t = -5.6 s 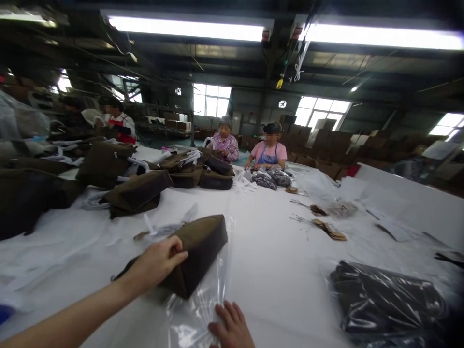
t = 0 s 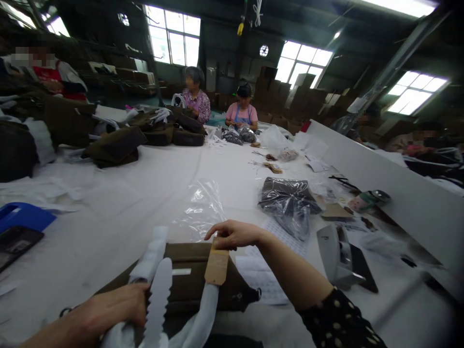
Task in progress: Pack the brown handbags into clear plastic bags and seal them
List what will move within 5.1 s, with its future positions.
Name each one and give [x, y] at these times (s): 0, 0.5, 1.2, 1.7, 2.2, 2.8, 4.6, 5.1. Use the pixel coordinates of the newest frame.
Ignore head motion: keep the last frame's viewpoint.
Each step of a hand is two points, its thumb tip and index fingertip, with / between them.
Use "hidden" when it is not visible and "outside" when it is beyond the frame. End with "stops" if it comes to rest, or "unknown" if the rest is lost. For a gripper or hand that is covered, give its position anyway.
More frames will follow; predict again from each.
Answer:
brown handbag with white-wrapped handles: [181, 285] [180, 291] [179, 293] [187, 267] [191, 304] [195, 252] [199, 246] [199, 246]
clear plastic bag: [199, 211] [199, 211] [199, 211] [199, 211] [199, 211] [199, 211] [198, 209] [200, 197]
right hand: [216, 246]/[208, 242] [240, 260]/[226, 247] [202, 254]/[209, 238] [212, 244]/[216, 224] [219, 278]/[223, 254] [208, 238]/[208, 222] [240, 219]/[246, 223] [213, 200]/[225, 204]

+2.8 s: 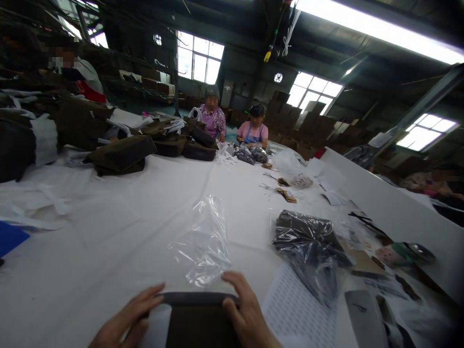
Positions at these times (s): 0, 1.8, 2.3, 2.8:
brown handbag with white-wrapped handles: [196, 324] [201, 313] stops
clear plastic bag: [203, 244] [205, 249] [215, 249] [204, 235]
left hand: [152, 313]/[166, 286] [154, 258]/[148, 261] [195, 247]/[191, 246] [209, 190]/[210, 174]
right hand: [215, 302]/[216, 273] [254, 266]/[261, 272] [230, 250]/[243, 253] [256, 194]/[250, 193]

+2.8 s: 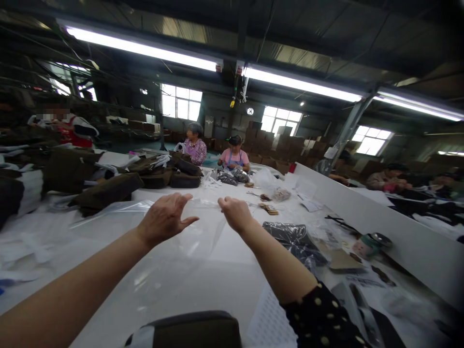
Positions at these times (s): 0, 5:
clear plastic bag: [185, 246] outside
left hand: [187, 211]/[188, 200] [113, 223]/[105, 231]
right hand: [225, 210]/[222, 210] [348, 252]/[343, 252]

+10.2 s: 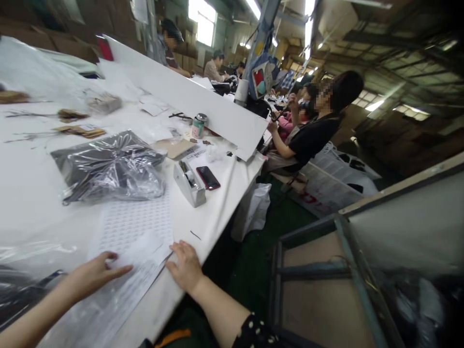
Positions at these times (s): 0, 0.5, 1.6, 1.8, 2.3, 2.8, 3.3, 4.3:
brown handbag with white-wrapped handles: [22, 298] [22, 298] [22, 298] [22, 298] [22, 298] [22, 298] [22, 298] outside
white sticker sheet: [130, 285] [135, 300] [138, 301] [136, 304] [136, 307] [134, 310] [123, 321] hidden
left hand: [130, 261]/[119, 260] [141, 272]/[136, 273] [152, 272]/[158, 265] [149, 270]/[154, 272] [146, 270]/[153, 274] [140, 270]/[152, 268] [123, 268]/[127, 259] unknown
right hand: [168, 264]/[171, 247] [177, 263]/[170, 252] [161, 275]/[161, 269] [161, 276]/[161, 276] [161, 278]/[160, 278] [159, 281]/[154, 277] [146, 282]/[153, 280] unknown

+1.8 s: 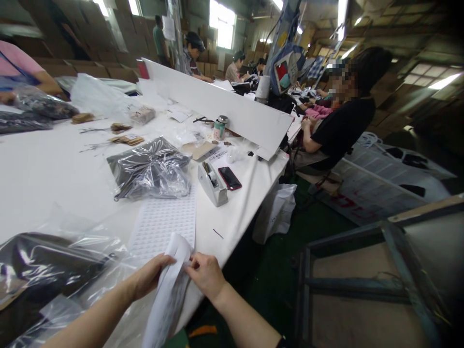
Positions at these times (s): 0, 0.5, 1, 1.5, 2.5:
brown handbag with white-wrapped handles: [45, 285] [45, 285] [45, 285] [45, 285] [82, 273]
clear plastic bag: [56, 285] [56, 285] [56, 285] [56, 285] [65, 296]
white sticker sheet: [168, 290] [168, 293] [166, 295] [158, 302] hidden
left hand: [177, 261]/[182, 263] [175, 260]/[181, 265] [171, 260]/[181, 260] [158, 257]/[160, 249] outside
right hand: [188, 268]/[188, 268] [188, 270]/[187, 270] [186, 272]/[182, 268] [176, 272]/[182, 271] outside

